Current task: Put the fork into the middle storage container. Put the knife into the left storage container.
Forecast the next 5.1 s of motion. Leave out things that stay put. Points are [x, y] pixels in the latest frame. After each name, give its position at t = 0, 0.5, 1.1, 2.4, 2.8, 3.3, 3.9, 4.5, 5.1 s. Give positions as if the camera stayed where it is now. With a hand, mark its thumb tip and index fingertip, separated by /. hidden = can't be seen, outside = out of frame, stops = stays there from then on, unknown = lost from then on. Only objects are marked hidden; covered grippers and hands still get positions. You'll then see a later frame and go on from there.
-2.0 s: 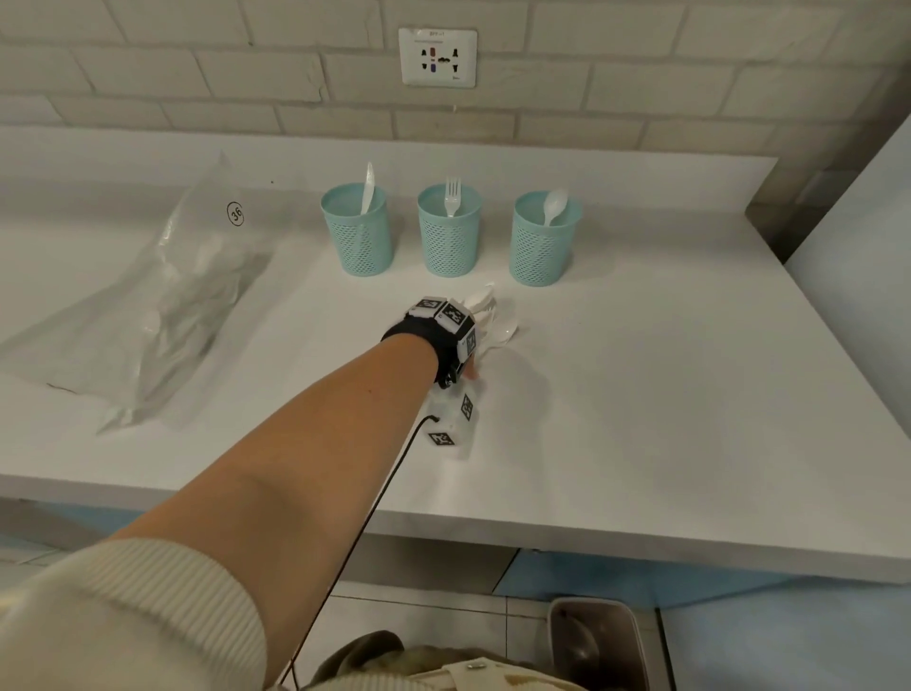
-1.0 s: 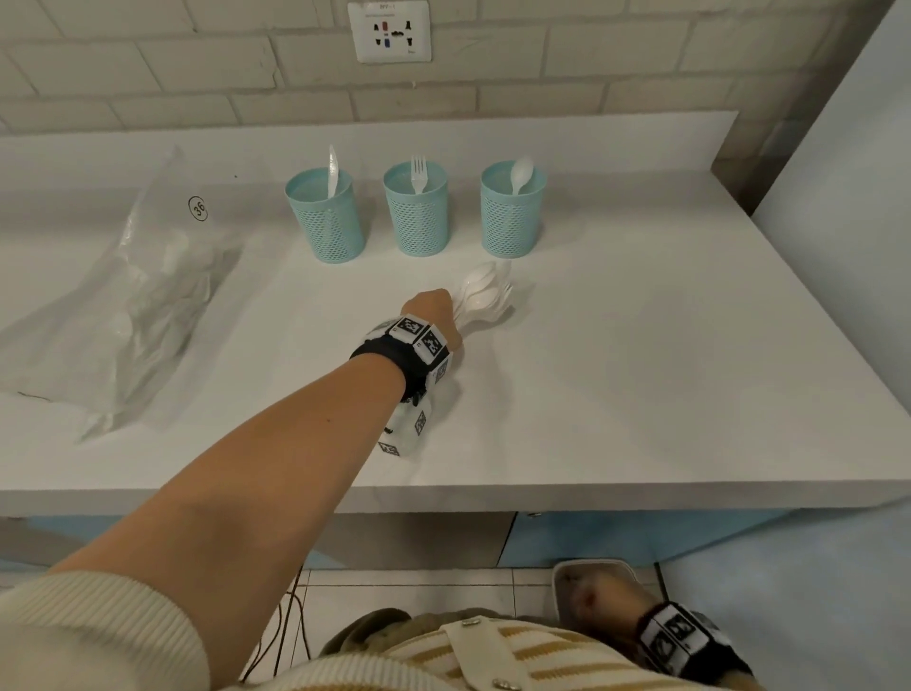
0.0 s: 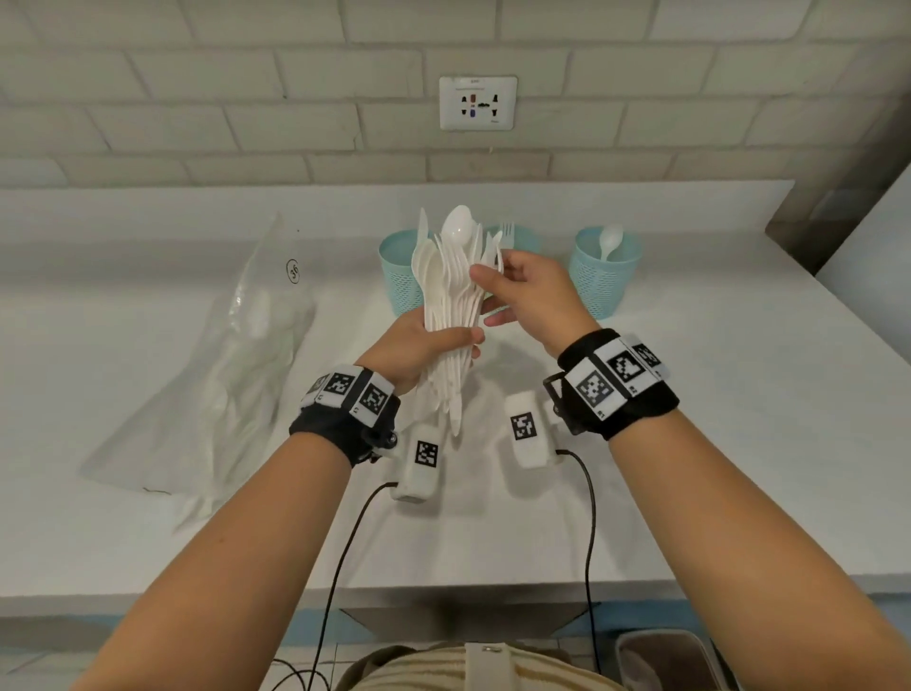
bunch of white plastic cutlery: [451, 302] [430, 293] [452, 274] [438, 269] [438, 267] [439, 268] [431, 264] [422, 264] [378, 259]
few white plastic forks: hidden [497, 257] [491, 220] [517, 191] [497, 222] [497, 222] hidden hidden hidden
pair of white plastic knives: hidden hidden hidden hidden hidden hidden [457, 264] [448, 270] [429, 206]
left hand: [478, 338]/[482, 318] [454, 315]/[454, 314] [492, 307]/[480, 292] [471, 290]/[464, 278] [476, 288]/[465, 276] [477, 282]/[473, 258] [461, 272]/[458, 258] [445, 268]/[452, 280] [410, 273]/[409, 277]
right hand: [473, 271]/[473, 267] [525, 229]/[507, 226] [470, 237]/[477, 244] [531, 180]/[527, 160] [497, 206]/[500, 182] [438, 255]/[458, 259] [434, 240]/[447, 207] [440, 226]/[452, 217] [445, 162]/[455, 156]

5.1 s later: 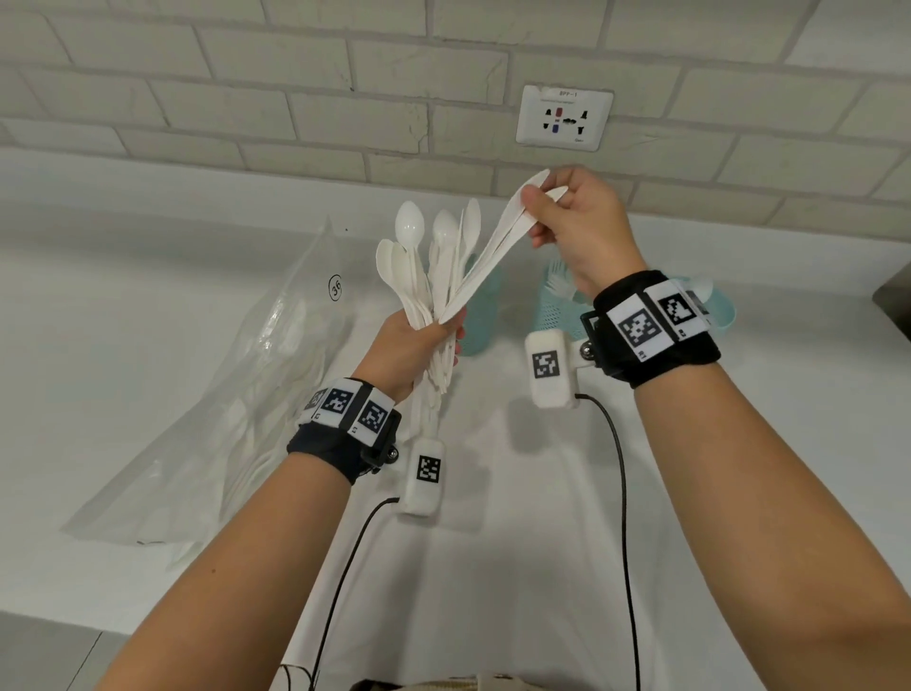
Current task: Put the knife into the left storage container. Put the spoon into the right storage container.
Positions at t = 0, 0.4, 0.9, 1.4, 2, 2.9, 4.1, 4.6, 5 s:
bunch of white plastic cutlery: [430, 292] [400, 292] [440, 291] [486, 304] [539, 308] [528, 309] [516, 325] [532, 322] [540, 322]
pair of white plastic spoons: hidden hidden hidden [539, 249] [769, 220] [687, 290] stops
pair of white plastic spoons: hidden hidden hidden hidden hidden hidden [635, 179] [586, 260] [768, 217]
left hand: [463, 312]/[461, 316] [431, 306]/[426, 311] [474, 320]/[471, 315] [521, 327]/[523, 332] [568, 337]/[566, 336] [560, 335]/[555, 335] [543, 356]/[539, 350] [558, 352]/[548, 344] [570, 351]/[558, 347]
right hand: [524, 193]/[538, 190] [508, 197]/[515, 192] [491, 208]/[475, 224] [565, 205]/[532, 209] [815, 166]/[800, 160] [678, 261]/[699, 249] [593, 184]/[613, 176] [569, 254]/[572, 241] [778, 196]/[777, 192]

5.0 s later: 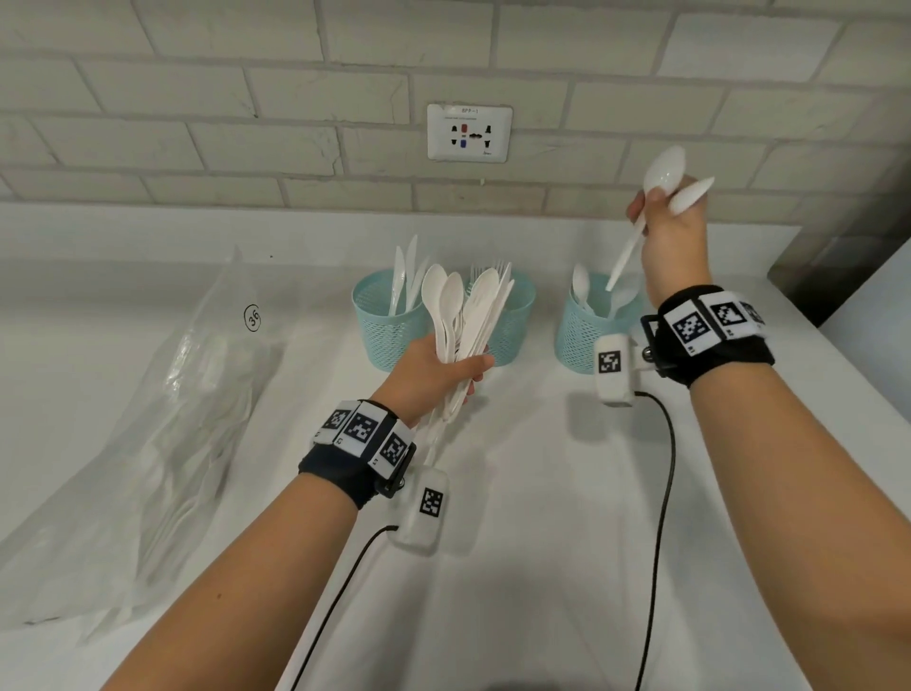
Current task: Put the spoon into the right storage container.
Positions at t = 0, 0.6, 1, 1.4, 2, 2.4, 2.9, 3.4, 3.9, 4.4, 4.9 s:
bunch of white plastic cutlery: [460, 331] [454, 327] [446, 334] [444, 335] [443, 329] [442, 326] [430, 318] [401, 295] [407, 305] [425, 319] [423, 328]
pair of white plastic spoons: [649, 214] [624, 257] [606, 287] stops
pair of white plastic forks: hidden hidden [484, 309] [525, 221] [481, 305] [516, 282] [604, 226] [515, 227] [489, 289] stops
few white plastic spoons: hidden hidden hidden hidden hidden hidden hidden hidden hidden [448, 248] [507, 173]
left hand: [491, 356]/[481, 354] [488, 351]/[487, 338] [481, 371]/[470, 352] [472, 371]/[465, 353] [477, 371]/[480, 341] [474, 354]/[468, 352] [462, 340]/[464, 312] [437, 313]/[435, 277] [443, 334]/[443, 306] [461, 350]/[463, 343] [456, 358]/[455, 358]
right hand: [656, 194]/[655, 191] [549, 251]/[566, 229] [469, 293]/[478, 288] [557, 163]/[567, 163] [462, 314]/[444, 317] [486, 252]/[475, 257] [648, 174]/[640, 169] [543, 176]/[531, 166] [477, 240]/[473, 217] [465, 196]/[433, 231] [492, 160]/[487, 158]

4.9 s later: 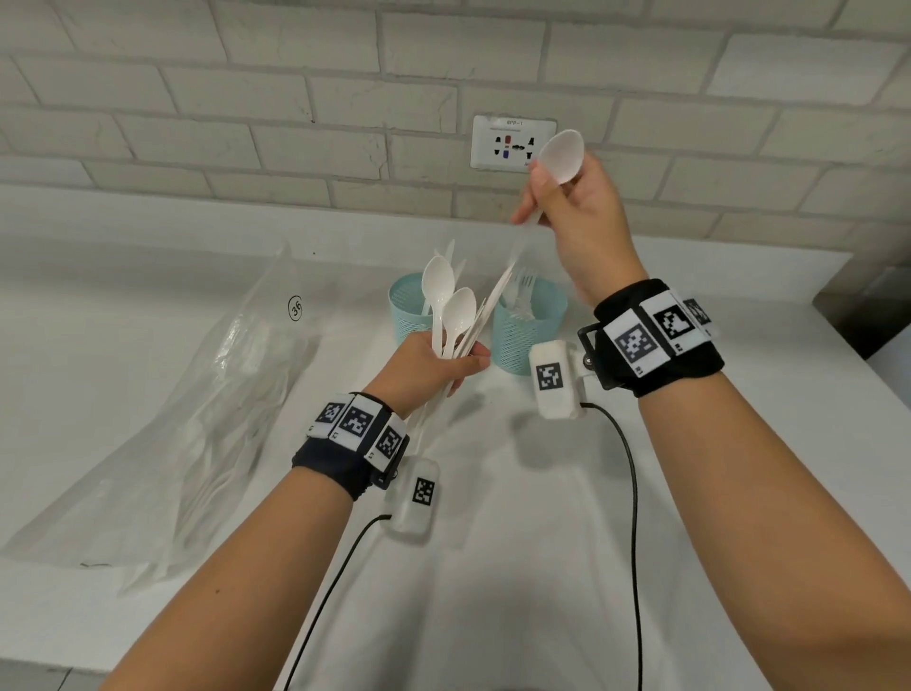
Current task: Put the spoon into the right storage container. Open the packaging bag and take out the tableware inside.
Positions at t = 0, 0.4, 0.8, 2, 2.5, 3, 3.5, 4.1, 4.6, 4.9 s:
bunch of white plastic cutlery: [455, 328] [451, 322] [461, 333] [486, 335] [479, 321] [486, 323] hidden hidden hidden hidden
few white plastic spoons: [549, 182] [486, 280] [537, 219] [689, 251] [648, 291] [652, 299] stops
bundle of white plastic knives: hidden hidden hidden [501, 312] [491, 298] [505, 290] [476, 276] [426, 278] stops
white plastic fork: hidden hidden hidden hidden hidden hidden [415, 353] [367, 345] [525, 228] [547, 291]
left hand: [485, 359]/[484, 359] [484, 352]/[481, 352] [496, 358]/[493, 359] [508, 350]/[505, 353] [501, 339]/[500, 341] [512, 328]/[512, 334] [440, 305]/[462, 333] [352, 234]/[378, 266] [510, 140]/[530, 162] [555, 252]/[561, 276]
right hand: [535, 169]/[530, 168] [457, 297]/[473, 288] [545, 191]/[547, 184] [705, 224]/[697, 193] [626, 281]/[635, 261] [485, 288]/[482, 284] [475, 236]/[467, 248] [421, 280]/[456, 224] [503, 335]/[570, 286] [506, 337]/[543, 296]

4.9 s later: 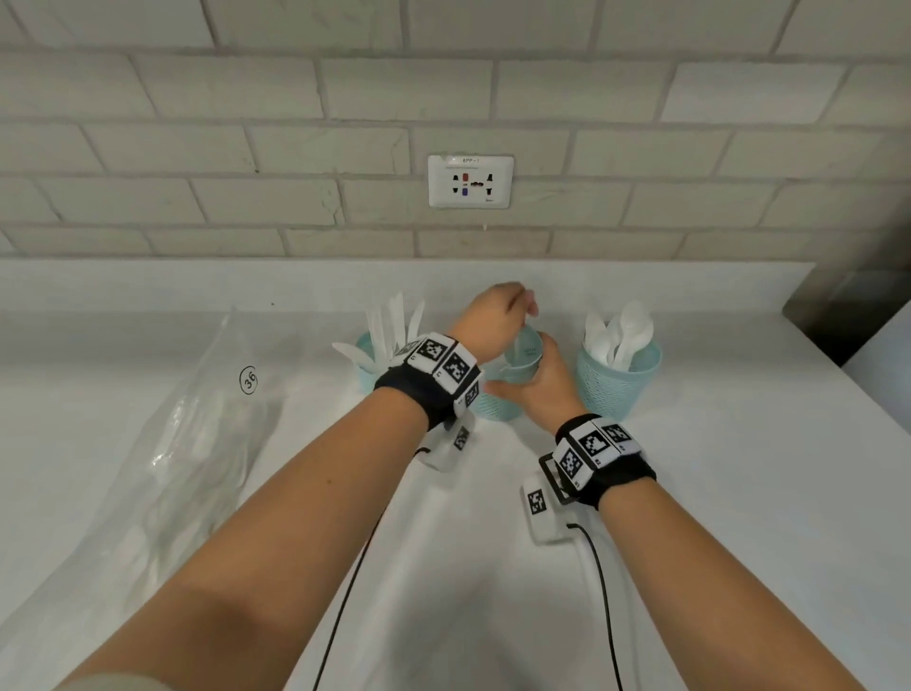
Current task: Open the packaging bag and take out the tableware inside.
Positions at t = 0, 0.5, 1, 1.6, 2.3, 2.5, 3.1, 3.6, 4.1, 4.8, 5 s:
clear plastic packaging bag: [149, 499] [149, 499] [329, 534] [491, 540] [500, 485] [487, 497] [486, 532] [500, 535] [500, 532] [493, 532] [486, 528]
white plastic fork: [521, 335] [491, 337] hidden hidden hidden hidden hidden hidden hidden hidden hidden
handful of mixed white plastic cutlery: [185, 492] [267, 506] [354, 521] [506, 535] [504, 511] [495, 521] [490, 541] [509, 524] [506, 521] [489, 520] [475, 515]
left hand: [525, 295]/[534, 320] [257, 375]/[199, 342] [311, 451]/[344, 447] [581, 399]/[564, 407] [358, 388]/[354, 389] [366, 399]/[368, 403] [389, 407]/[404, 384] [443, 547]/[451, 506] [439, 566]/[454, 489] [454, 568]/[455, 462] [447, 553]/[445, 450]
right hand: [482, 386]/[517, 338] [480, 393]/[537, 331] [383, 397]/[381, 365] [566, 419]/[581, 393] [659, 383]/[673, 365] [533, 443]/[531, 398] [538, 450]/[539, 448] [554, 523]/[579, 530] [577, 531]/[553, 509] [545, 512]/[515, 499] [517, 542]/[490, 498]

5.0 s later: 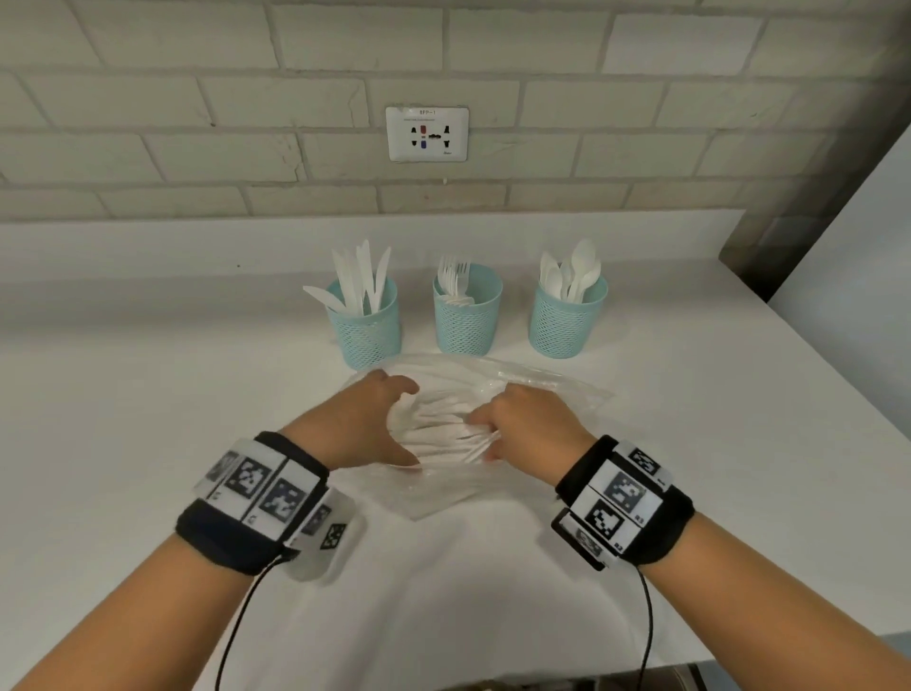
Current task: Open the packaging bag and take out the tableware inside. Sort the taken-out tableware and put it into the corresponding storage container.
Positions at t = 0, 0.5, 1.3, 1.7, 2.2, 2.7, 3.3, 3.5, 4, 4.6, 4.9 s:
clear plastic packaging bag: [455, 439] [468, 445] [477, 458] [484, 457] [484, 454] [489, 454] [487, 454] [484, 455] [483, 454] [482, 444] [487, 430]
handful of mixed white plastic cutlery: [446, 429] [472, 435] [491, 447] [500, 444] [505, 441] [510, 439] [502, 436] [497, 439] [493, 442] [480, 406] [477, 365]
left hand: [421, 462]/[416, 378] [460, 469]/[462, 375] [460, 493]/[462, 439] [455, 482]/[467, 432] [467, 478]/[480, 437] [467, 480]/[486, 423] [471, 485]/[460, 430] [455, 514]/[452, 438] [461, 495]/[453, 430] [466, 465]/[457, 424] [476, 415]/[471, 386]
right hand: [483, 449]/[459, 417] [494, 454]/[478, 407] [530, 467]/[514, 417] [543, 468]/[536, 433] [542, 466]/[520, 415] [544, 457]/[536, 408] [561, 448]/[548, 425] [559, 446]/[542, 423] [562, 450]/[536, 446] [532, 372]/[521, 353] [554, 325]/[540, 300]

